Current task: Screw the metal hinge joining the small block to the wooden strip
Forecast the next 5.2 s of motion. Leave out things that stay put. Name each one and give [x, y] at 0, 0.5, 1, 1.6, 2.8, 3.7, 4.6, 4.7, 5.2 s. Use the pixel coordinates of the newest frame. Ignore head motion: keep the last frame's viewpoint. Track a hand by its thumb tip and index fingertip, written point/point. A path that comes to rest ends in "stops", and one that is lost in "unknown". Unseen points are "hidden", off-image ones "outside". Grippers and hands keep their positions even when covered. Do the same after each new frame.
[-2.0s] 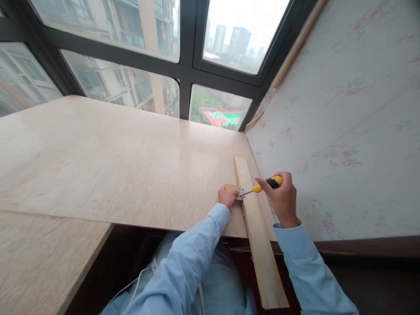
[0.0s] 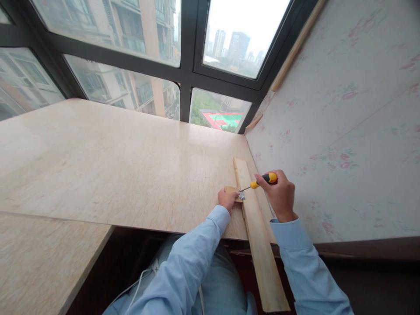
right hand: [257, 173]/[266, 177] [257, 173]/[266, 177] [245, 180]/[253, 177] [248, 181]/[251, 170] [258, 170]/[257, 164] [255, 170]/[260, 168] [261, 170]/[264, 170] stops

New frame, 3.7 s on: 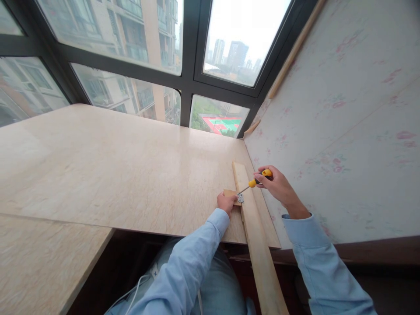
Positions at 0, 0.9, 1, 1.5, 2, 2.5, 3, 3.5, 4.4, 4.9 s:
right hand: [253, 174]/[258, 172] [258, 173]/[262, 173] [260, 173]/[263, 172] [258, 174]/[262, 175] [256, 172]/[262, 173] [253, 175]/[260, 175] [255, 172]/[255, 168] [255, 172]/[262, 175] [255, 175]/[260, 177] [252, 187]/[257, 182]

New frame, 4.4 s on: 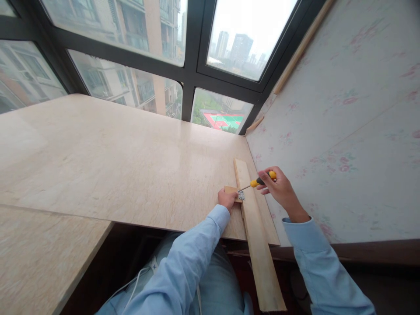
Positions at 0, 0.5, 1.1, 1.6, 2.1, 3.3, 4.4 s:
yellow and black screwdriver: [257, 182] [257, 183] [253, 179] [266, 184] [271, 200] [259, 185] [265, 202]
small wooden block with metal hinge: [231, 192] [231, 193] [231, 192] [231, 193] [231, 193] [233, 192] [249, 195]
left hand: [239, 194]/[234, 190] [239, 194]/[234, 190] [239, 194]/[234, 190] [239, 194]/[234, 190] [236, 194]/[231, 190] [234, 194]/[233, 188] [248, 202]/[236, 189]
right hand: [258, 172]/[262, 174] [255, 184]/[259, 179] [253, 179]/[256, 171] [267, 174]/[275, 172] [268, 183]/[271, 184] [257, 188]/[256, 186] [252, 211]/[255, 202]

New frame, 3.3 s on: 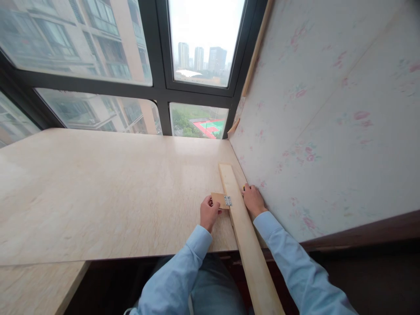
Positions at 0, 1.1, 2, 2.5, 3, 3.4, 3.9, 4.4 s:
yellow and black screwdriver: [246, 187] [254, 204] stops
long wooden strip: [245, 234] [246, 237] [225, 240] [221, 241] [220, 244] [219, 247] [226, 247] [237, 244]
small wooden block with metal hinge: [219, 200] [236, 200] [227, 202] [224, 207] [210, 200] [204, 203] [206, 207] [212, 208]
left hand: [220, 203]/[219, 196] [235, 208]/[223, 196] [231, 208]/[223, 204] [229, 220]/[221, 205] unknown
right hand: [244, 191]/[244, 188] [242, 217]/[246, 205] [236, 208]/[237, 207] [228, 208]/[235, 197] [205, 209]/[211, 188] [225, 216]/[236, 208] [228, 221]/[229, 216] [240, 218]/[236, 213]

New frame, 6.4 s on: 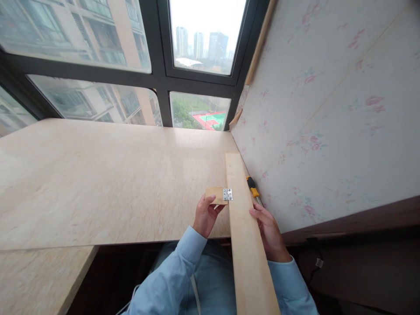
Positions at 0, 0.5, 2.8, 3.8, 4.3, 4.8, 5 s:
long wooden strip: [244, 231] [248, 222] [243, 205] stops
small wooden block with metal hinge: [215, 195] [217, 193] [219, 180] stops
left hand: [216, 196]/[216, 193] [222, 191]/[209, 181] [216, 189]/[215, 183] [169, 199]/[167, 208] stops
right hand: [249, 209]/[243, 199] [245, 200]/[242, 194] [233, 194]/[239, 182] [180, 203]/[182, 216] [185, 208]/[186, 206] stops

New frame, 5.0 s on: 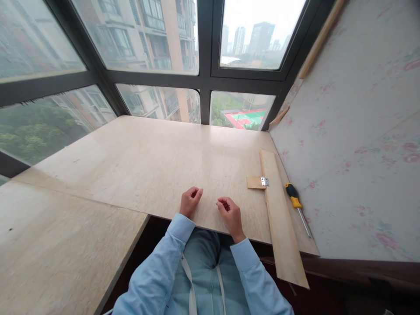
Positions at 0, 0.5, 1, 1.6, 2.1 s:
left hand: [203, 189]/[200, 197] [203, 191]/[201, 198] [202, 191]/[201, 198] [208, 192]/[208, 197] [220, 195]/[220, 199]
right hand: [219, 202]/[217, 202] [219, 202]/[217, 202] [219, 202]/[217, 202] [230, 217]/[227, 213] [266, 198]/[274, 188]

